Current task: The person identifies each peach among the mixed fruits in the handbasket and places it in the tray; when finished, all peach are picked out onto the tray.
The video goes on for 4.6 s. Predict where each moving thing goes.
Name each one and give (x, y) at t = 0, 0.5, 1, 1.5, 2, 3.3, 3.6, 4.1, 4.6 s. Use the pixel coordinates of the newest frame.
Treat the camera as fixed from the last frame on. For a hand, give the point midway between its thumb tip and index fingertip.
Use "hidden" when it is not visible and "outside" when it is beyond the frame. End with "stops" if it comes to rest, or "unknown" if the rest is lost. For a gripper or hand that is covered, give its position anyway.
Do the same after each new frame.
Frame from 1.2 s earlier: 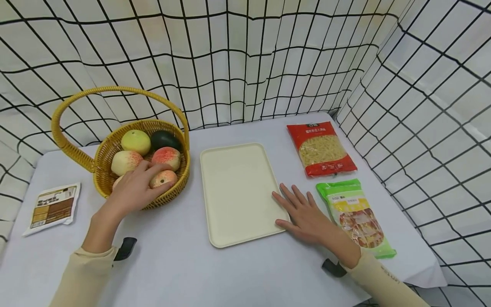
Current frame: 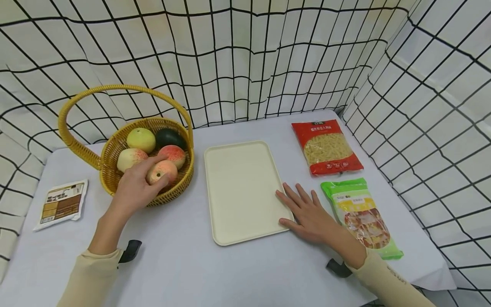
pink and cream peach: (162, 173) (151, 170) (150, 170) (159, 168) (172, 168) (210, 170) (216, 169) (226, 169) (229, 169)
left hand: (160, 165) (155, 164) (151, 163) (161, 161) (175, 161) (213, 166) (219, 166) (229, 166) (231, 168)

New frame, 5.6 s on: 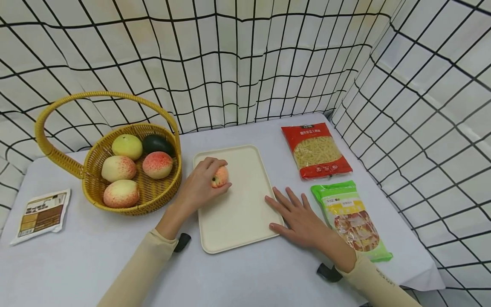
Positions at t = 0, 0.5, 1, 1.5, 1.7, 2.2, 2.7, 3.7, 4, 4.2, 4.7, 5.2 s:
pink and cream peach: (216, 176) (216, 177) (216, 178) (215, 178) (216, 180) (218, 184) (219, 187) (219, 198) (219, 205) stops
left hand: (220, 174) (220, 176) (219, 176) (220, 178) (222, 180) (225, 184) (227, 184) (224, 181) (223, 180) (222, 179) (220, 180) (214, 177)

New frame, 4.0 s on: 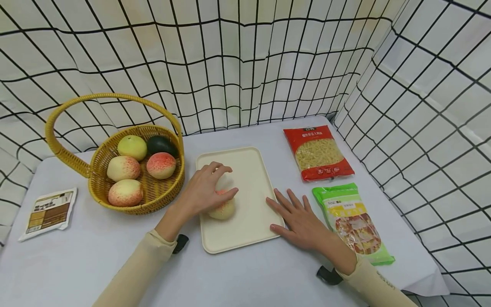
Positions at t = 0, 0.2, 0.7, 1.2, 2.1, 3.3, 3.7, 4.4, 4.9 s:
left hand: (225, 181) (224, 180) (222, 180) (216, 178) (193, 172) (142, 173) (128, 182) (131, 187) (133, 185)

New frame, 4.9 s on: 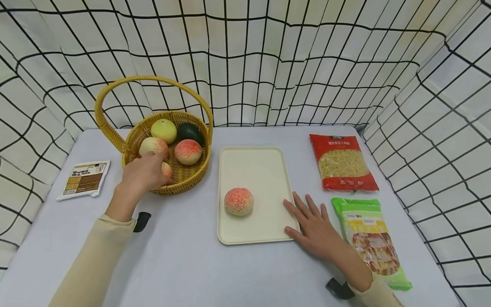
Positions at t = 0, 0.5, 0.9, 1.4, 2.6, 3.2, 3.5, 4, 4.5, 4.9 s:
pink and cream peach: (156, 172) (157, 172) (158, 171) (157, 166) (163, 167) (164, 169) (164, 169) (165, 165) (173, 161) (183, 160)
left hand: (162, 168) (163, 168) (164, 170) (163, 163) (168, 166) (169, 167) (169, 168) (170, 164) (179, 158) (190, 160)

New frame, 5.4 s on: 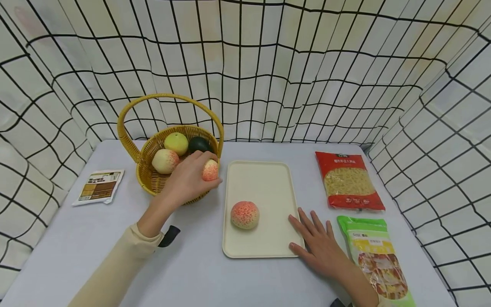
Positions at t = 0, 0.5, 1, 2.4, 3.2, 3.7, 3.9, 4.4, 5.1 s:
pink and cream peach: (205, 171) (220, 174) (229, 176) (239, 178) (241, 179) (246, 180) (248, 180) (256, 184) (256, 184)
left hand: (210, 171) (225, 175) (232, 178) (242, 179) (244, 180) (246, 179) stops

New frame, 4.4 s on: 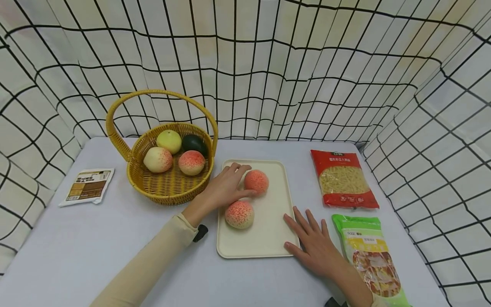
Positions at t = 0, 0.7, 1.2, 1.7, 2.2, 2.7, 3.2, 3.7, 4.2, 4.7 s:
left hand: (245, 181) (244, 180) (241, 175) (232, 170) (211, 165) (181, 159) (168, 157) (162, 155) stops

